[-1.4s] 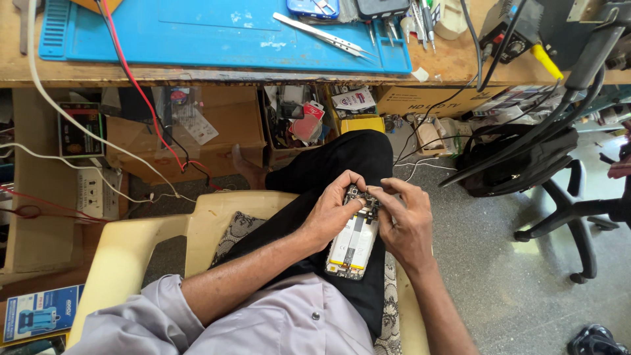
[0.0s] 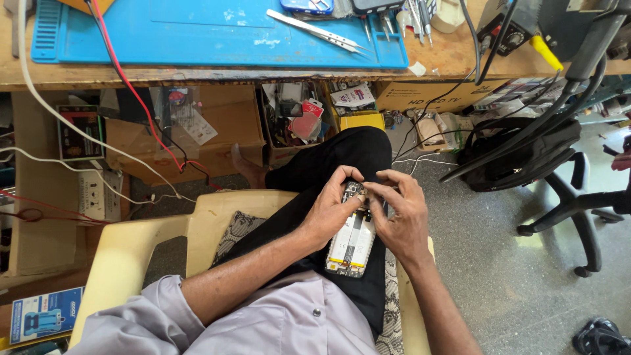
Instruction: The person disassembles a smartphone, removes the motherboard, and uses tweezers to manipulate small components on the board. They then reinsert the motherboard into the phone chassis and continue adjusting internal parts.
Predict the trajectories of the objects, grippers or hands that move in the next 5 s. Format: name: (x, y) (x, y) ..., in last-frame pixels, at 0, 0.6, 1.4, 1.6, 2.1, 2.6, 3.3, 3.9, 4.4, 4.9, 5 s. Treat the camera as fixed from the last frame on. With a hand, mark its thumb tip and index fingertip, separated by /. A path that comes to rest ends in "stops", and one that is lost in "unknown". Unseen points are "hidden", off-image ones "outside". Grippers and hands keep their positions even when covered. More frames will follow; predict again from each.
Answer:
silver metal tweezers: (315, 32) (315, 32) (315, 32) (315, 32) (315, 32) (315, 32) (314, 20) (480, 189) (424, 256) (417, 260) (415, 261)
left hand: (363, 198)/(363, 180) (364, 196)/(360, 182) (365, 200)/(360, 182) (360, 204)/(359, 181) (357, 204)/(357, 180) (367, 205)/(356, 188) (357, 199)/(358, 183) (361, 201)/(360, 192) (366, 211)/(360, 194) stops
right hand: (372, 197)/(369, 183) (376, 190)/(373, 180) (372, 193)/(370, 185) (372, 194)/(370, 186) (367, 196)/(369, 186) (408, 186)/(403, 176) (359, 29)/(348, 35) (416, 208)/(429, 191) (386, 235)/(390, 229) (379, 235)/(384, 228) (379, 235)/(384, 228)

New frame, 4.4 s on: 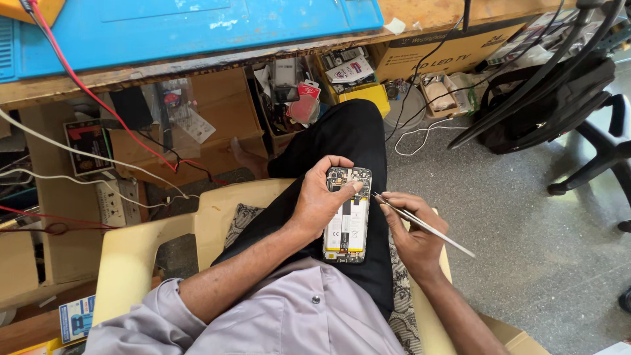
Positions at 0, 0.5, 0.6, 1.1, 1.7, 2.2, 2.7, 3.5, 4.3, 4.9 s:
silver metal tweezers: (423, 225) (415, 230) (413, 231) (412, 231) (413, 230) (415, 229) (421, 223) (417, 227) (418, 185) (395, 177)
right hand: (385, 208)/(388, 201) (377, 208)/(381, 201) (377, 208)/(381, 201) (377, 208)/(380, 200) (378, 207)/(381, 200) (379, 207)/(381, 200) (381, 205)/(382, 198) (379, 206)/(380, 199) (392, 192)/(386, 185) (370, 192)/(369, 193)

